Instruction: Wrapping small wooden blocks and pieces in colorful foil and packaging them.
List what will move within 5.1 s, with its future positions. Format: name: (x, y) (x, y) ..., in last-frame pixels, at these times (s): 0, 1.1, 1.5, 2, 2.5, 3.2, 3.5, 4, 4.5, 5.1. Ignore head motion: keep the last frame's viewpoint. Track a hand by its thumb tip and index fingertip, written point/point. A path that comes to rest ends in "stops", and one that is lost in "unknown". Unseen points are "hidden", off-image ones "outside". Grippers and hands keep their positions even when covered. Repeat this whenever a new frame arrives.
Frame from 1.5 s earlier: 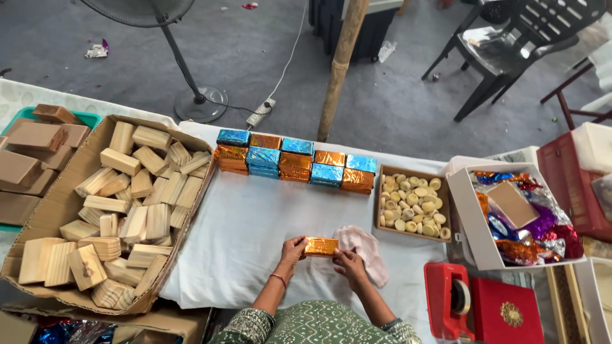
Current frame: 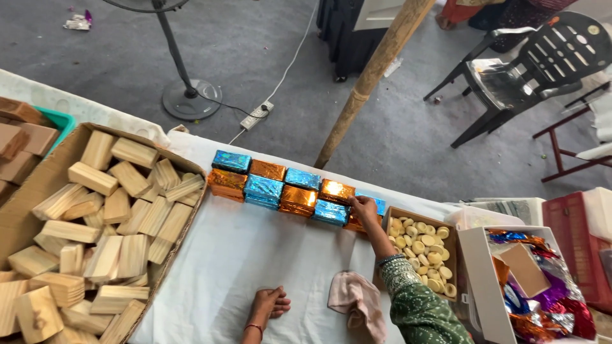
pale pink cloth: (356, 301) (356, 301) (356, 301) (356, 301) (350, 293) (353, 325) (391, 309) (374, 295) (379, 294) (391, 308)
left hand: (281, 285)/(285, 295) (280, 288)/(283, 298) (281, 287)/(284, 298) (281, 287)/(285, 297) (279, 284)/(282, 292) (272, 303)/(275, 302) (225, 309)/(223, 306) (90, 289)/(88, 284) (116, 265)/(83, 255) (94, 232)/(90, 216)
right hand: (349, 195)/(350, 199) (338, 206)/(339, 185) (314, 193)/(317, 171) (328, 193)/(335, 178) (349, 302)/(365, 282) (356, 333)/(350, 315) (390, 322)/(389, 309) (360, 295)/(367, 280) (350, 295)/(369, 278) (364, 304)/(380, 289)

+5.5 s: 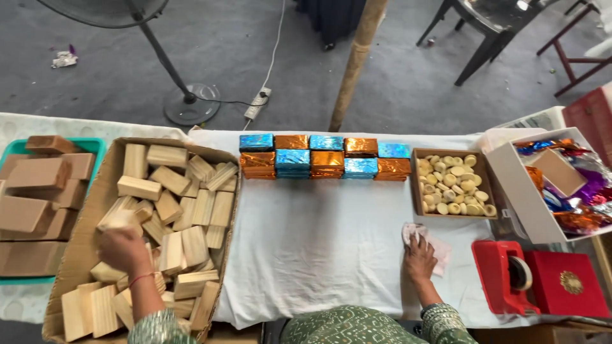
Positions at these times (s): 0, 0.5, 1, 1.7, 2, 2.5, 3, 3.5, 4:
pale pink cloth: (425, 246) (410, 235) (359, 244) (351, 242) (365, 265) (399, 246) (384, 236) (393, 263) (376, 242)
wooden box with swivel lid: (121, 224) (338, 242) (353, 236) (353, 228) (349, 223) (358, 230) (368, 241) (352, 225) (353, 254)
left hand: (122, 228)/(120, 236) (332, 229)/(334, 228) (350, 259)/(344, 242) (346, 260)/(342, 245) (345, 233)/(332, 224) (346, 230)/(355, 230) (356, 241)/(364, 233) (337, 225)/(349, 220) (345, 225)/(364, 237)
right hand: (405, 248)/(412, 234) (408, 244)/(409, 231) (357, 259)/(352, 243) (360, 257)/(349, 241) (368, 275)/(355, 262) (399, 253)/(398, 241) (380, 222)/(374, 226) (388, 256)/(383, 261) (372, 255)/(374, 241)

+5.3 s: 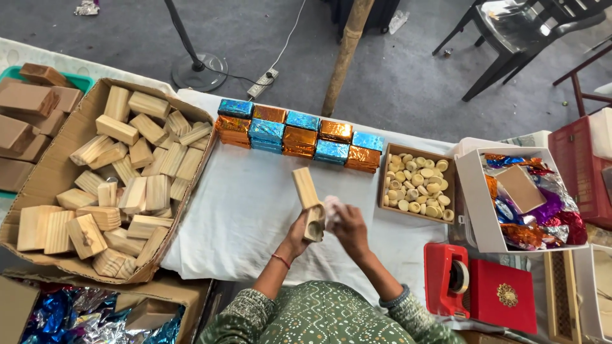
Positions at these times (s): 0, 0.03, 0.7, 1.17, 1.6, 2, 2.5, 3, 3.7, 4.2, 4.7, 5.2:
pale pink cloth: (332, 210) (323, 215) (331, 236) (328, 222) (333, 242) (315, 232) (341, 212) (336, 181) (322, 223) (327, 240) (327, 220) (338, 205)
wooden box with swivel lid: (314, 220) (314, 220) (324, 212) (319, 232) (317, 219) (319, 217) (321, 225) (325, 240) (318, 223) (319, 214) (318, 218) (325, 213)
left hand: (307, 207)/(320, 208) (309, 208)/(323, 208) (318, 216)/(318, 201) (314, 214)/(329, 223) (314, 209)/(322, 208) (310, 207)/(324, 216) (319, 208)/(332, 215) (321, 224)/(336, 231) (314, 208)/(328, 211) (315, 208)/(325, 205) (322, 209)/(329, 209) (320, 202)/(330, 202)
right hand: (336, 223)/(334, 206) (333, 226)/(329, 210) (337, 216)/(327, 211) (336, 231)/(328, 220) (334, 220)/(327, 219) (324, 245)/(314, 237) (337, 227)/(341, 211) (332, 199)/(339, 180) (333, 230)/(324, 217) (327, 223)/(320, 213) (328, 232)/(325, 217) (335, 206)/(335, 197)

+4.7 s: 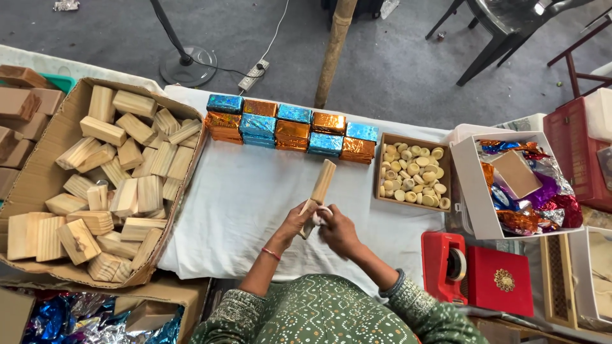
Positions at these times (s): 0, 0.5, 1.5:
pale pink cloth: (320, 215) (330, 199) (329, 209)
right hand: (322, 228)/(318, 212) (328, 201)/(327, 191) (327, 211)/(325, 205)

